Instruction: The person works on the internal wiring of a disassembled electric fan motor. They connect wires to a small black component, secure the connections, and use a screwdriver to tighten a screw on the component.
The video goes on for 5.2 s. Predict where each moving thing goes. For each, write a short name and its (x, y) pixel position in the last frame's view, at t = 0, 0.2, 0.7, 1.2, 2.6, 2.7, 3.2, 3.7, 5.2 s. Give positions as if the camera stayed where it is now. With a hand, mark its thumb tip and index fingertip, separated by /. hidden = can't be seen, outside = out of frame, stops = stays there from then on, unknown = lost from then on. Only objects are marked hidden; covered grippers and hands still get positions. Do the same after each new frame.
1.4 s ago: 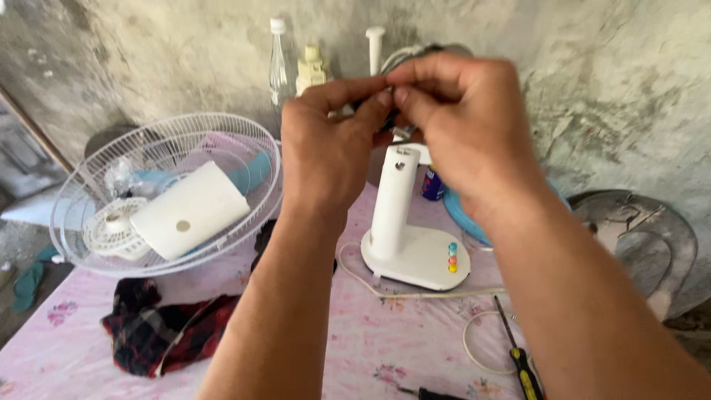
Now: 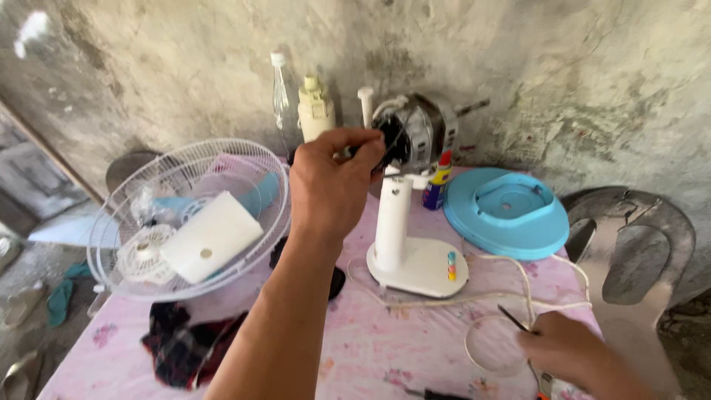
black and yellow screwdriver: (530, 332) (563, 274) (431, 21) (380, 110) (398, 116) (377, 61) (371, 17) (356, 13) (360, 19)
small black capacitor: (355, 152) (356, 158) (358, 168) (350, 165) (354, 146) (355, 144) (359, 149) (362, 150) (362, 155)
left hand: (374, 151)/(374, 140) (375, 154)/(374, 142) (375, 162)/(375, 152) (366, 158)/(364, 151) (362, 153)/(358, 135) (362, 150)/(358, 135) (351, 133)/(360, 130) (353, 131)/(361, 134) (358, 134)/(362, 137)
right hand: (529, 346)/(540, 347) (551, 292)/(541, 274) (548, 11)/(551, 13) (375, 148)/(383, 148) (405, 86)/(407, 102) (444, 22)/(432, 51) outside/(462, 1) outside outside/(420, 2)

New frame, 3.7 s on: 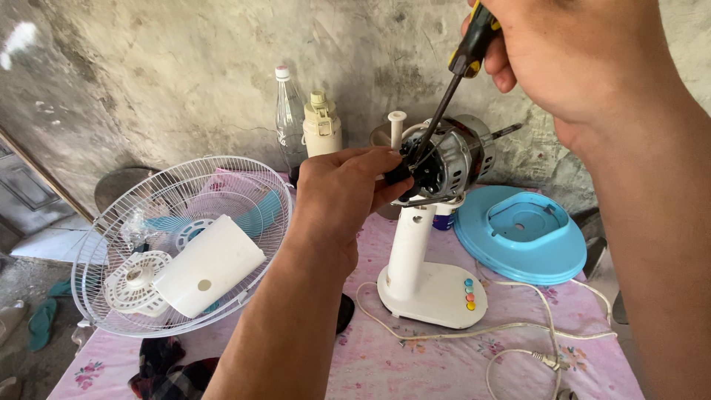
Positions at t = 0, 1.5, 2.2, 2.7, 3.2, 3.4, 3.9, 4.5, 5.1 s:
black and yellow screwdriver: (468, 58) (463, 55) (463, 55) (452, 64) (449, 59) (449, 62) (433, 67) (436, 56) (446, 61)
right hand: outside/(485, 11) outside/(477, 13) outside/(478, 18) outside/(456, 25) outside/(462, 25) outside/(457, 22) outside/(427, 38) outside/(417, 8) outside/(438, 1)

